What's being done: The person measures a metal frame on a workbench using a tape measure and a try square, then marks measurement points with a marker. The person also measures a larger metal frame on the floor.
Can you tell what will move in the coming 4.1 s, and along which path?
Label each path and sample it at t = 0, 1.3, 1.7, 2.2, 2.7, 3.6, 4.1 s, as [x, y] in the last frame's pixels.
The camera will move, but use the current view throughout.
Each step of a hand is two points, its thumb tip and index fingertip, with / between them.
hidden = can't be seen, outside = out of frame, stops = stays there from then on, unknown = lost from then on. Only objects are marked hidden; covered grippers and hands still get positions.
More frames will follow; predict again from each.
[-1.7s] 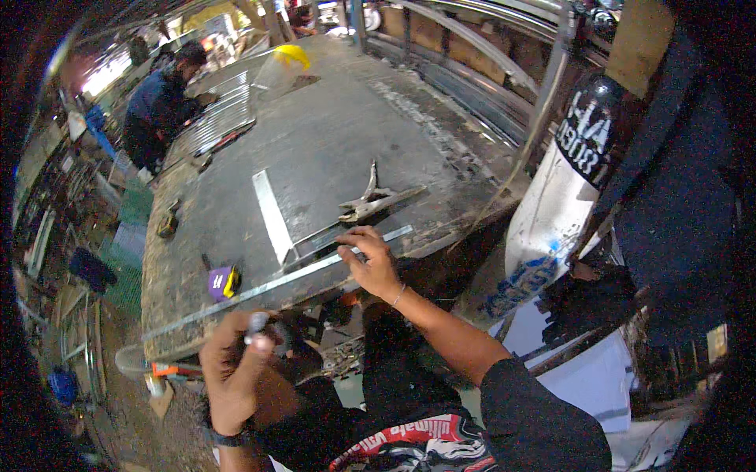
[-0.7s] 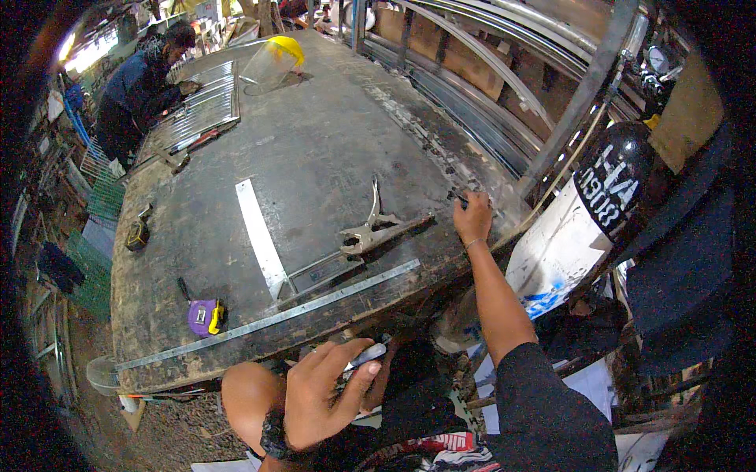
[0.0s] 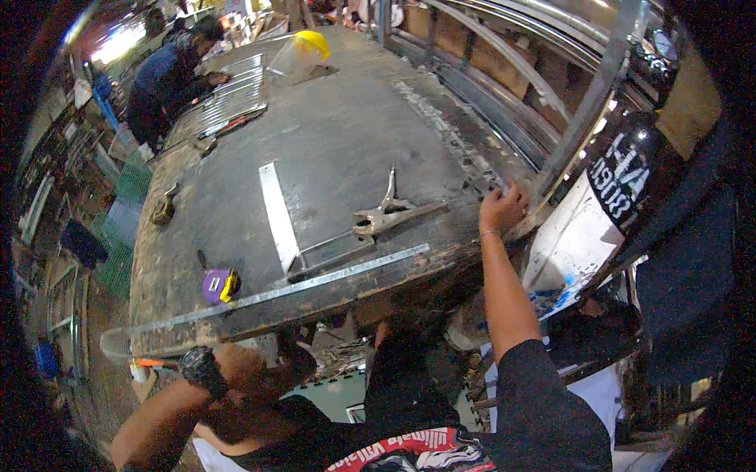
purple and yellow tape measure: [221, 286] [229, 265] [271, 315] [342, 292] [458, 266] [506, 259] [510, 250]
white and black marker: hidden hidden [234, 305] [154, 353] hidden hidden hidden
left hand: [254, 379]/[248, 373] [250, 280]/[221, 251] [258, 303]/[248, 289] [167, 344]/[167, 346] [126, 352]/[130, 353] [124, 342]/[124, 344] [120, 338]/[127, 344]
right hand: [497, 191]/[510, 182] [353, 284]/[361, 248] [277, 340]/[252, 273] [359, 320]/[324, 272] [470, 280]/[444, 259] [510, 275]/[493, 252] [514, 270]/[497, 250]

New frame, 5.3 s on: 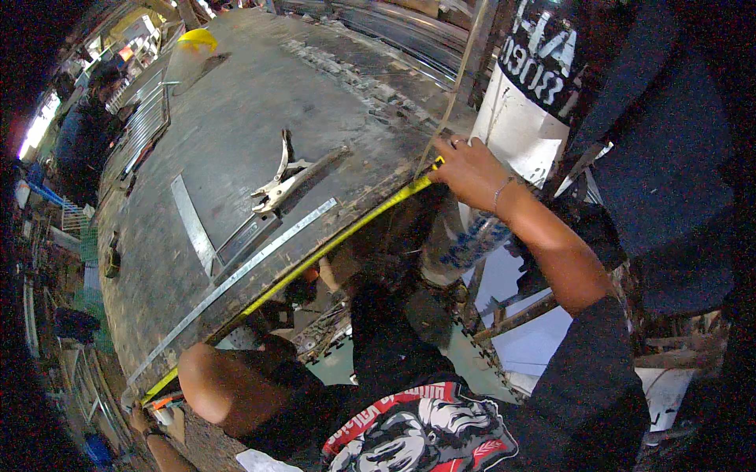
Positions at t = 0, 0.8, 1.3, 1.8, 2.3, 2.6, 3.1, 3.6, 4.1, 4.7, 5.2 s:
purple and yellow tape measure: [441, 166] [421, 161] [422, 163] [421, 167] [420, 168] [420, 168] [426, 165] [429, 156] [429, 164] stops
right hand: [457, 180]/[432, 174] [433, 165]/[418, 168] [436, 164]/[415, 173] [431, 168]/[414, 176] [430, 171]/[414, 176] [432, 170]/[414, 175] [442, 169]/[420, 174] [444, 170]/[421, 172] [444, 166]/[418, 176] [440, 171]/[424, 174] [439, 171]/[426, 172]

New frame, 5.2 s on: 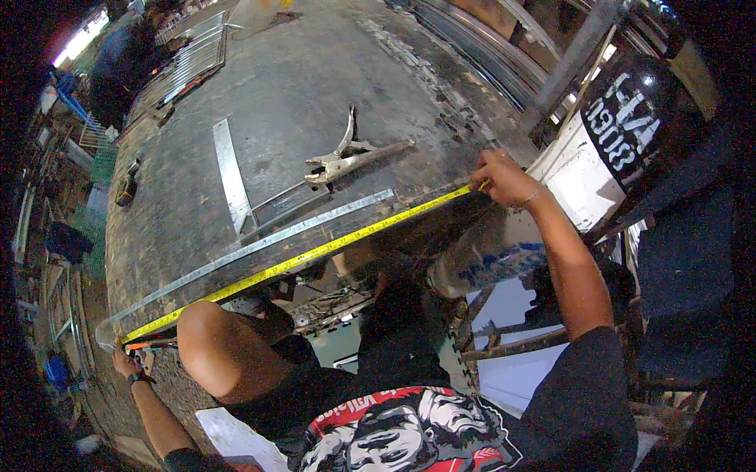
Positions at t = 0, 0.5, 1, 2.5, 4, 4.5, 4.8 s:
purple and yellow tape measure: [484, 182] [484, 178] [492, 177] [527, 155] [522, 163] [521, 165] [513, 169]
white and black marker: hidden hidden hidden [126, 345] [170, 344] [197, 335] [196, 337]
left hand: [116, 335]/[121, 341] [114, 336]/[121, 340] [120, 337]/[118, 339] [126, 337]/[126, 337] [177, 351]/[143, 324] [203, 342]/[169, 311] [200, 343]/[166, 312]
right hand: [488, 191]/[477, 189] [490, 191]/[478, 188] [496, 189]/[488, 180] [524, 158]/[518, 140] [521, 175]/[518, 162] [520, 172]/[517, 156] [514, 176]/[514, 167]

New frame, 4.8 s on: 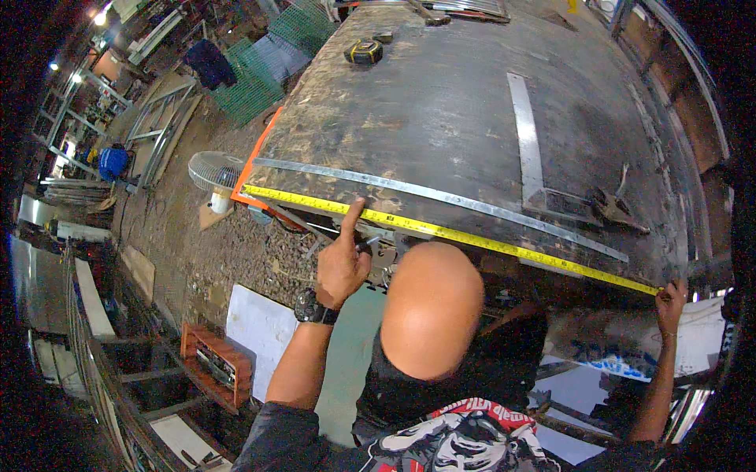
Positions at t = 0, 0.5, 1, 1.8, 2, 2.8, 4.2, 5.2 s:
white and black marker: [365, 248] [369, 245] [376, 241] [453, 267] [454, 263] [441, 256] hidden [524, 286]
left hand: [360, 254]/[352, 201] [365, 248]/[349, 197] [365, 256]/[367, 192] [433, 280]/[439, 214] [430, 277]/[437, 213] [430, 269]/[432, 207] [508, 297]/[528, 238] [511, 293]/[535, 236]
right hand: [662, 298]/[667, 291] [659, 294]/[665, 282] [658, 285]/[666, 270] [656, 285]/[663, 275] [656, 286]/[662, 281] [653, 285]/[657, 281] [650, 284]/[653, 282] [652, 287]/[652, 287]

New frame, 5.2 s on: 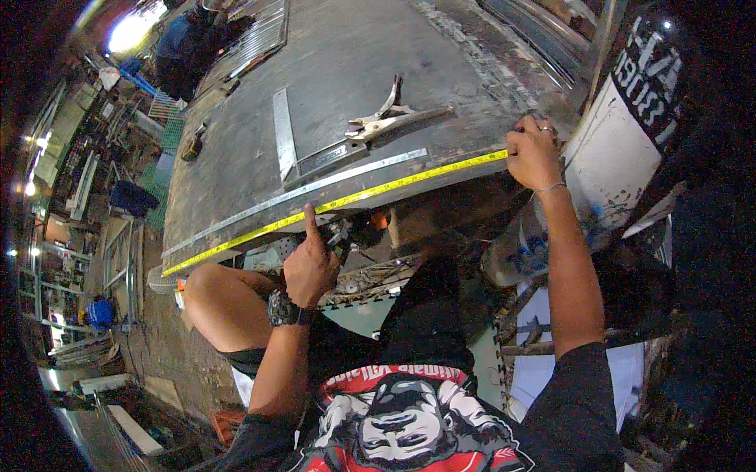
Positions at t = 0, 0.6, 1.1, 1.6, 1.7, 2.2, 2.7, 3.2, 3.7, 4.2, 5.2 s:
white and black marker: [334, 242] [394, 227] [396, 228] [398, 228] [398, 229] [400, 229] [402, 228] [405, 228] hidden hidden [423, 191]
left hand: [335, 253]/[305, 201] [395, 237]/[373, 184] [391, 231]/[378, 183] [390, 230]/[374, 183] [389, 228]/[375, 184] [391, 236]/[372, 184] [407, 237]/[371, 184] [391, 241]/[376, 183] [414, 240]/[379, 188] [393, 242]/[378, 180] [415, 199]/[416, 177]

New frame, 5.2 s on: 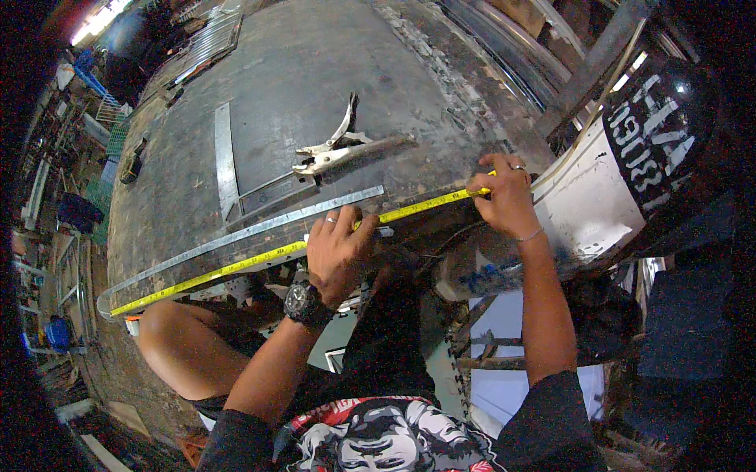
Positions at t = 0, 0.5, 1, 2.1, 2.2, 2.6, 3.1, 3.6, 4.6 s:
white and black marker: [379, 232] [375, 241] [374, 247] [296, 267] [294, 266] [290, 266] [290, 265] [329, 293] [312, 280]
left hand: [370, 241]/[372, 218] [363, 240]/[373, 219] [361, 254]/[371, 225] [293, 276]/[291, 244] [292, 275]/[289, 245] [284, 278]/[286, 244] [286, 278]/[288, 244] [317, 304]/[308, 250] [309, 291]/[287, 242]

